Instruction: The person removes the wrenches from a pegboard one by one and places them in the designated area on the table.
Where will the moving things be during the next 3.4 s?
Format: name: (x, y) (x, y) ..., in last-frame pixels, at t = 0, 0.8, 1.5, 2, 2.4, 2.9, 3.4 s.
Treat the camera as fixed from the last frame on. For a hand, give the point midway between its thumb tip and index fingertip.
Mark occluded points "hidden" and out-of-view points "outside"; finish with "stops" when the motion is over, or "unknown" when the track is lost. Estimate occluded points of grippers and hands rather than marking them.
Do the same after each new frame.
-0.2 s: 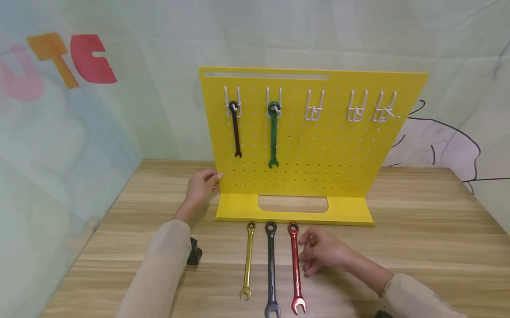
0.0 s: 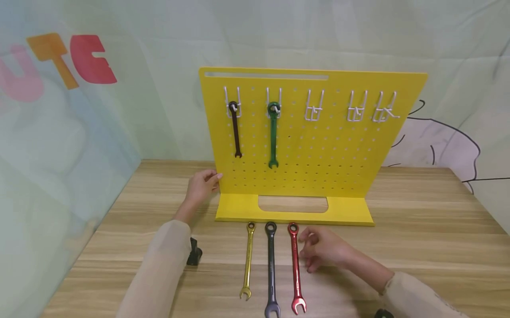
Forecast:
right hand: (290, 246) (291, 232) (288, 211) (282, 195) (278, 185) (272, 165) (269, 147)

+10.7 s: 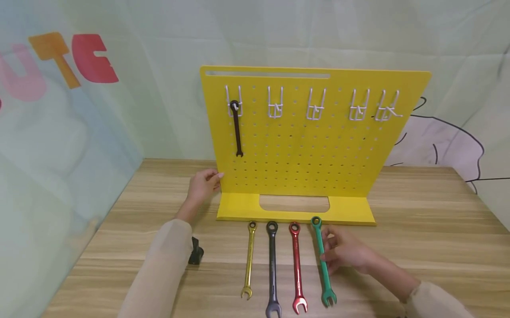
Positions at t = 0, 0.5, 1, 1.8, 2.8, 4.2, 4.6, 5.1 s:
right hand: (309, 247) (309, 251) (312, 252) (312, 233) (301, 202) (260, 170) (251, 160) (241, 151)

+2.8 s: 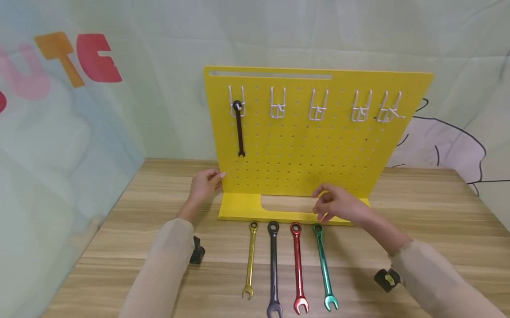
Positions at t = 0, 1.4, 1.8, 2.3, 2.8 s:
right hand: (303, 203) (262, 170) (253, 160) (243, 151) (235, 141)

